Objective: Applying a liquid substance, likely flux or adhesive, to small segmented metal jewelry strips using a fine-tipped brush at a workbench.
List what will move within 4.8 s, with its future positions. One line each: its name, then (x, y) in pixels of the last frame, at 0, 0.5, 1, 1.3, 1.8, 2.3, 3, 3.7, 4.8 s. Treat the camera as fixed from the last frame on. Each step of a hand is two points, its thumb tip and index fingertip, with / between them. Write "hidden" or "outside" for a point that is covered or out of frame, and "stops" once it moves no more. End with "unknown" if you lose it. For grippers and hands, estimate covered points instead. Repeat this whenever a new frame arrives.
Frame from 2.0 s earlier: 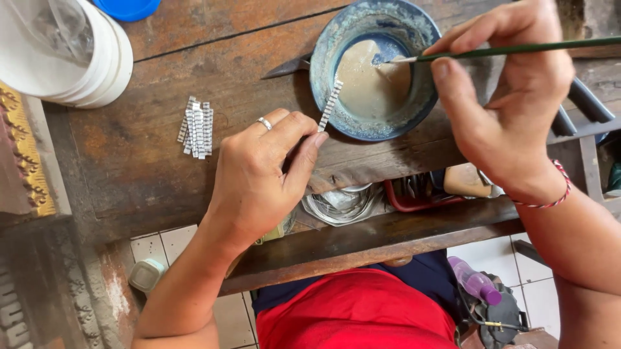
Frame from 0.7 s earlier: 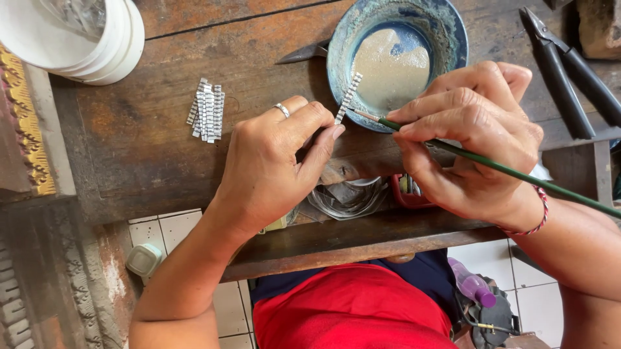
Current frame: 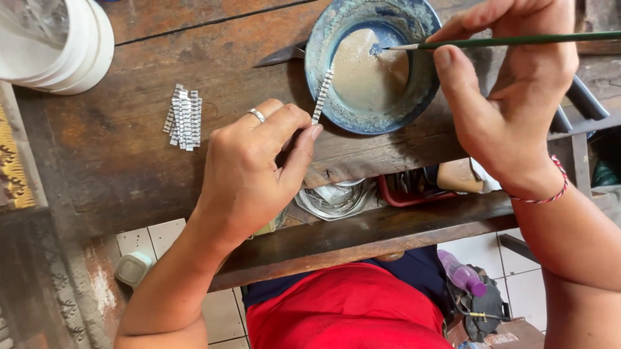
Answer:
green fine-tipped paintbrush: (509, 41) (494, 57) (448, 181) (437, 179) stops
right hand: (444, 38)/(476, 21) (432, 50)/(458, 40) (373, 139)/(386, 148) (368, 141)/(378, 148) (366, 143)/(375, 147) stops

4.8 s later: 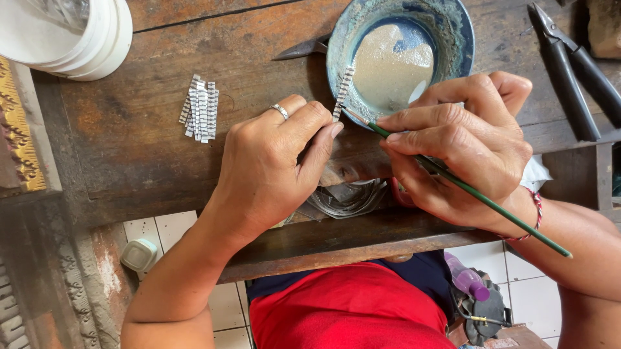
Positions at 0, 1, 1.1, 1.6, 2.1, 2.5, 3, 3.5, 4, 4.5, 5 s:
green fine-tipped paintbrush: (458, 181) (462, 181) (463, 181) (573, 29) (540, 43) (532, 58) (504, 149) (502, 157) (497, 155) stops
segmented silver jewelry strip: (343, 93) (344, 92) (344, 93) (348, 99) (354, 104) (349, 102) stops
right hand: (389, 141)/(395, 146) (395, 142)/(397, 144) (394, 141)/(397, 146) (497, 26)/outside (459, 41)/(508, 22) (477, 47)/(531, 24) (419, 120)/(436, 127) (407, 121)/(424, 131) (406, 120)/(415, 131) (405, 120)/(417, 131) (405, 120)/(420, 130)

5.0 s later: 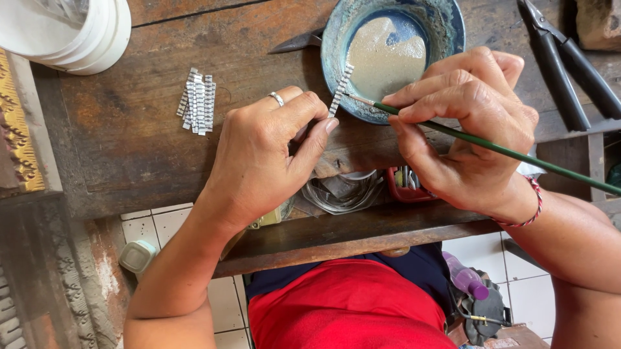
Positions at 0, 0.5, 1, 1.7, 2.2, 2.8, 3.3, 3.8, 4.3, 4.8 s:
green fine-tipped paintbrush: (482, 142) (480, 143) (479, 144) (482, 141) (527, 49) (528, 30) (528, 32) (527, 20) (520, 24) (492, 102)
segmented silver jewelry strip: (340, 90) (340, 90) (341, 90) (342, 91) (343, 90) (342, 95) (343, 97) (343, 103) stops
left hand: (329, 118)/(320, 128) (329, 116)/(320, 129) (329, 117)/(320, 129) (329, 118)/(320, 130) (323, 116)/(314, 127) (313, 111)/(309, 124) (313, 108)/(309, 117) (313, 105)/(311, 113) stops
right hand: (395, 108)/(410, 118) (394, 108)/(402, 118) (393, 107)/(405, 119) (401, 110)/(413, 119) (474, 50)/outside (474, 26)/(485, 27) (466, 28)/(481, 28) (456, 25)/(488, 20) (450, 26)/(477, 23) (420, 102)/(452, 99)

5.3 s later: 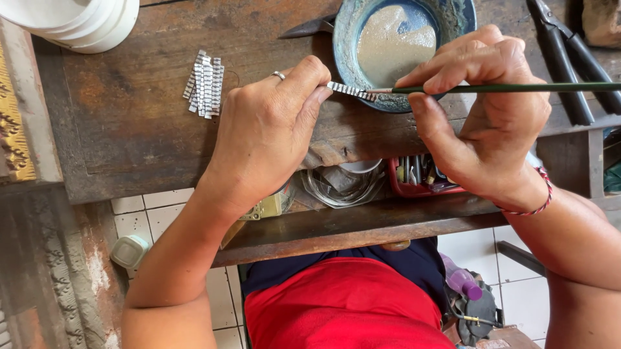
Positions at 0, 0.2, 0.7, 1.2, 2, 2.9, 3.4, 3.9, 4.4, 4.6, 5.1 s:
green fine-tipped paintbrush: (495, 88) (494, 88) (491, 87) (490, 86) (489, 84) (493, 85) (499, 111) (493, 112) stops
segmented silver jewelry strip: (352, 91) (352, 91) (352, 90) (352, 90) (352, 91) (352, 90) (353, 86) (350, 80) stops
left hand: (321, 88)/(317, 89) (322, 89)/(318, 90) (323, 88)/(319, 90) (323, 88)/(319, 91) (324, 88)/(319, 91) (325, 86)/(320, 92) (323, 97)/(318, 103) (326, 104)/(315, 110) stops
right hand: (419, 86)/(439, 88) (418, 87)/(440, 87) (417, 86)/(438, 86) (419, 84)/(437, 85) (417, 81)/(437, 82) (421, 85)/(440, 84) (423, 92)/(444, 100) (417, 91)/(433, 102) (414, 86)/(425, 103) stops

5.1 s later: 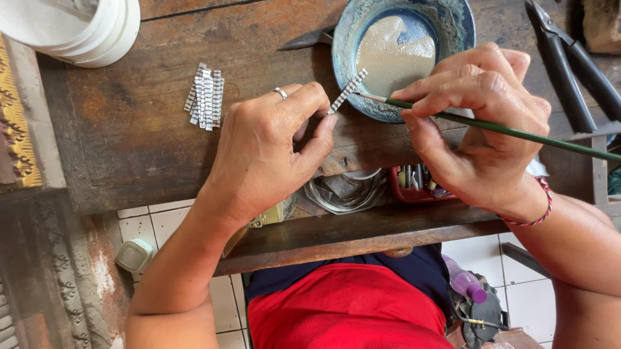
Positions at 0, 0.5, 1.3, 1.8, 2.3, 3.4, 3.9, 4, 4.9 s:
green fine-tipped paintbrush: (489, 125) (486, 128) (533, 26) (523, 34) (494, 113) (488, 118) (490, 123) stops
right hand: (412, 102)/(423, 116) (411, 99)/(416, 116) (464, 30)/(497, 23) (463, 33)/(493, 29) (421, 91)/(432, 103) (414, 89)/(419, 106) stops

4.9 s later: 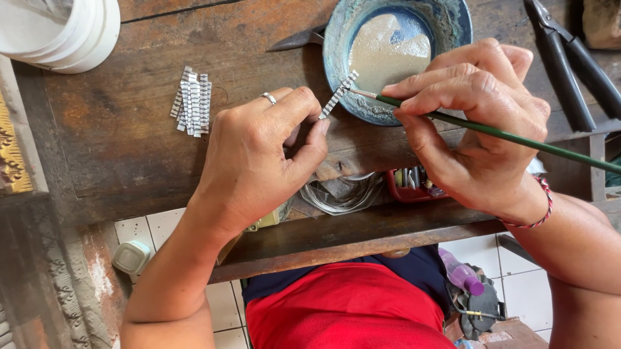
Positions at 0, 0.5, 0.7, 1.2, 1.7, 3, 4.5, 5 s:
green fine-tipped paintbrush: (486, 130) (486, 130) (484, 131) (485, 131) (484, 131) (528, 24) (501, 118) (497, 120)
right hand: (405, 96)/(412, 113) (409, 97)/(413, 115) (407, 96)/(411, 114) (409, 98)/(414, 116) (408, 98)/(413, 116) (456, 28)/(487, 24) (417, 97)/(428, 111) (414, 96)/(424, 113)

